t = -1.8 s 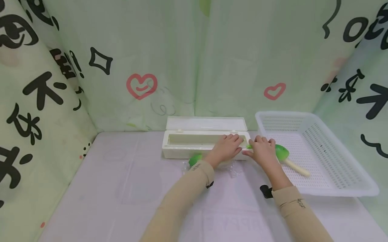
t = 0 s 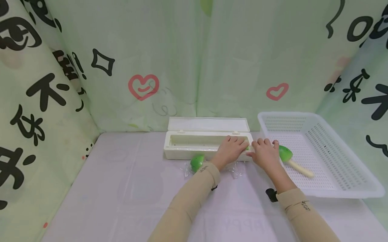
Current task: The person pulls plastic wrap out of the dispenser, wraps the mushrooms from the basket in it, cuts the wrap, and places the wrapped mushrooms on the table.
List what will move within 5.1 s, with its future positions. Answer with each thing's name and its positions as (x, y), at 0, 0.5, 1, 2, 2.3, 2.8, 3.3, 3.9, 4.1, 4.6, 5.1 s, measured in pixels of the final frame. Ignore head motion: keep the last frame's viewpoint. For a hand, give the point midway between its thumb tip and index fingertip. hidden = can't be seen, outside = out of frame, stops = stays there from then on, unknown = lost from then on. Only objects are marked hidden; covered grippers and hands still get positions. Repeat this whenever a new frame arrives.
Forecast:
small green cutter slider: (247, 148) (244, 148) (240, 148) (237, 149) (236, 149) (235, 149) hidden hidden hidden hidden hidden
left hand: (248, 147) (247, 147) (242, 147) (240, 147) (239, 147) (238, 146) (241, 146) (239, 148) (239, 148) (218, 147) (194, 146)

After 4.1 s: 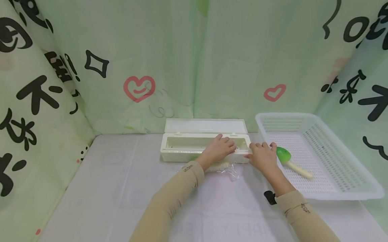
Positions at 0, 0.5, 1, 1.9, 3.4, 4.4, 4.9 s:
green-capped toy mushroom: (218, 166) (218, 166) (218, 166) (218, 166) (218, 166) (218, 166) (204, 172)
clear plastic wrap sheet: (228, 171) (228, 171) (228, 171) (228, 171) (212, 174) stops
left hand: (237, 149) (216, 149) (191, 148) (177, 150) (176, 175) (188, 172) (200, 162)
right hand: (253, 151) (251, 150) (252, 150) (252, 150) (249, 175) (244, 180) (244, 181)

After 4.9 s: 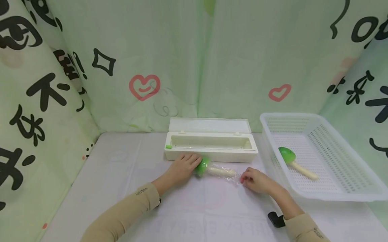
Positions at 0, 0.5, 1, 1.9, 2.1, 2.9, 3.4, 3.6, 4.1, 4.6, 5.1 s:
green-capped toy mushroom: (212, 170) (208, 169) (203, 167) (202, 168) (203, 169) (206, 170) (207, 172) stops
clear plastic wrap sheet: (219, 172) (214, 168) (208, 168) (205, 169) (205, 169) (208, 170) (211, 172) stops
left hand: (203, 161) (203, 162) (203, 162) (193, 166) (195, 166) (210, 171) (210, 171) (207, 172) stops
right hand: (248, 180) (223, 166) (216, 167) (215, 166) (216, 167) (216, 169) (221, 169) (230, 169) (239, 171) (231, 175) (227, 175)

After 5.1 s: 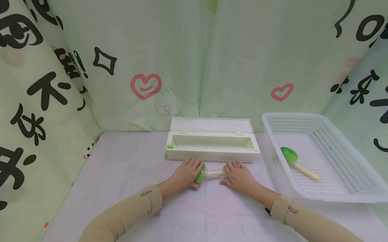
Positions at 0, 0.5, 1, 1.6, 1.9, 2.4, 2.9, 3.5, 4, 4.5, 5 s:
green-capped toy mushroom: (210, 173) (209, 173) (207, 173) (203, 174) (203, 173) (204, 173) (206, 172) (163, 170) (124, 164) (121, 165) (119, 166)
clear plastic wrap sheet: (214, 174) (213, 173) (210, 173) (206, 174) (206, 174) (207, 173) (209, 172) (167, 172) (128, 166) (124, 167) (122, 167)
left hand: (206, 172) (205, 173) (205, 172) (207, 172) (207, 172) (206, 171) (202, 170) (161, 161) (125, 158) (120, 161) (119, 162)
right hand: (228, 175) (228, 172) (219, 173) (216, 173) (216, 172) (215, 173) (223, 170) (187, 168) (150, 163) (149, 164) (147, 165)

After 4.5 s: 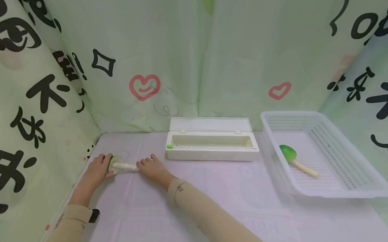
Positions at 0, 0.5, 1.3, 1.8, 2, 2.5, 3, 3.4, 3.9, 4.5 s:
left hand: (120, 162) (119, 163) (122, 159) (146, 146) (165, 141) (189, 147) (191, 148) (191, 147) (191, 145) (200, 146)
right hand: (149, 165) (147, 165) (150, 162) (179, 147) (204, 138) (239, 144) (243, 148) (244, 146) (251, 143) (252, 141)

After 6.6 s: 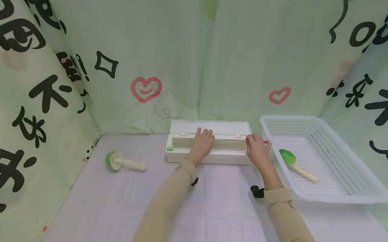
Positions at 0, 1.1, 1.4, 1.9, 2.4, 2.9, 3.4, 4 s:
clear plastic wrap sheet: (224, 142) (218, 141) (220, 141) (221, 143) (222, 145) (217, 146) (217, 149) (216, 154)
left hand: (216, 140) (196, 138) (196, 137) (198, 135) (199, 144) (188, 145) (185, 147) (186, 151)
right hand: (250, 140) (253, 142) (254, 142) (257, 143) (258, 143) (258, 144) (257, 148) (255, 153)

